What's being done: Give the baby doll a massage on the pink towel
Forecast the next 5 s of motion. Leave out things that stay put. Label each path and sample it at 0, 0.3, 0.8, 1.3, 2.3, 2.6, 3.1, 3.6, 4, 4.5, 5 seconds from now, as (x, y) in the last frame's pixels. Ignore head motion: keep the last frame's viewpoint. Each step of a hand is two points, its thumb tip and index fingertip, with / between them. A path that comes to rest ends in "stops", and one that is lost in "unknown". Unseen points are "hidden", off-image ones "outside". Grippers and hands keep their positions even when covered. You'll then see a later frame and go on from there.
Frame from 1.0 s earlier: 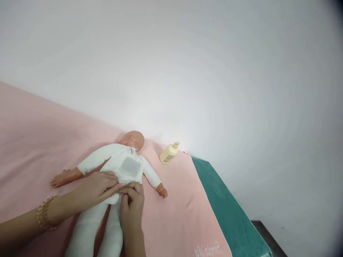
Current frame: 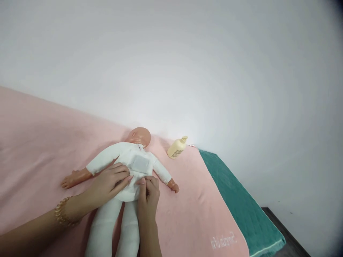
left hand: (130, 176)/(125, 185) (129, 175)/(128, 182) (132, 169)/(129, 177) (132, 165)/(137, 158) (134, 167)/(135, 157) (131, 164)/(135, 154) (130, 161)/(134, 150) (130, 160)/(133, 153) (135, 175)/(139, 176) (122, 202)/(122, 205) (121, 202)/(124, 201)
right hand: (143, 180)/(134, 185) (142, 181)/(134, 179) (142, 169)/(133, 179) (146, 158)/(139, 158) (140, 161)/(136, 157) (139, 161)/(137, 154) (137, 160)/(137, 153) (137, 158)/(136, 154) (154, 166)/(149, 163) (136, 193)/(127, 201) (137, 187)/(129, 191)

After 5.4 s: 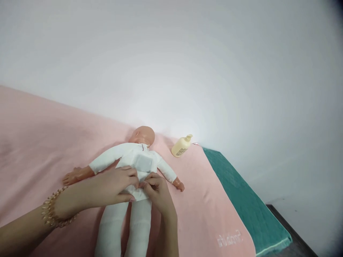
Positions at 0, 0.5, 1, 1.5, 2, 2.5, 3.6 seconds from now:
left hand: (132, 196)/(136, 193) (132, 187)/(135, 185) (136, 180)/(137, 177) (138, 171)/(137, 174) (138, 167)/(140, 157) (136, 167)/(139, 154) (137, 167)/(140, 150)
right hand: (143, 186)/(136, 190) (147, 177)/(140, 182) (149, 175)/(142, 177) (151, 170)/(144, 172) (146, 158)/(142, 161) (146, 161)/(143, 155) (150, 161)/(148, 153)

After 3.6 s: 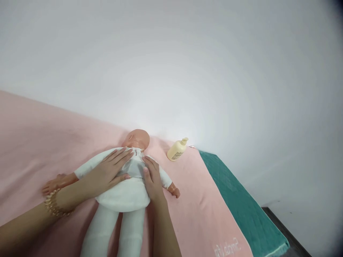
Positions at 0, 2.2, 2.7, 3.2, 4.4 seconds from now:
right hand: (143, 167)/(141, 158) (134, 204)/(131, 190) (136, 202)/(132, 189) (136, 201)/(133, 186) (139, 167)/(136, 161)

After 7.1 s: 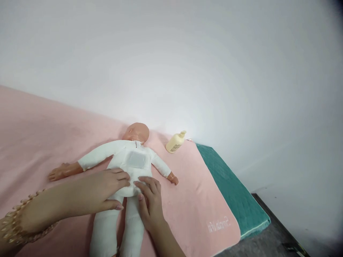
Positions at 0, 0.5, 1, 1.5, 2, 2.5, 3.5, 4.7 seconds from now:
right hand: (141, 193)/(134, 184) (139, 195)/(137, 179) (139, 192)/(136, 179) (141, 185)/(136, 176) (144, 157)/(138, 155) (141, 151)/(137, 154) (138, 156)/(135, 150) (141, 194)/(132, 190)

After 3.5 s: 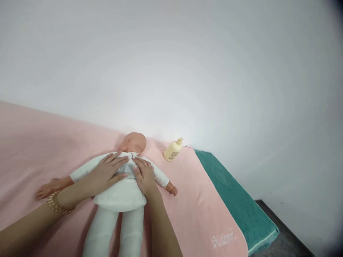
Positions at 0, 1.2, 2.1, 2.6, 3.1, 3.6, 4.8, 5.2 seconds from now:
left hand: (126, 173)/(129, 160) (114, 220)/(126, 212) (118, 209)/(121, 203) (121, 205)/(125, 198) (122, 202)/(127, 193) unknown
right hand: (134, 166)/(131, 160) (137, 208)/(127, 204) (136, 205)/(131, 192) (136, 203)/(132, 190) (136, 202)/(131, 189) (135, 201)/(131, 188) (135, 173)/(132, 167) (151, 166)/(144, 170)

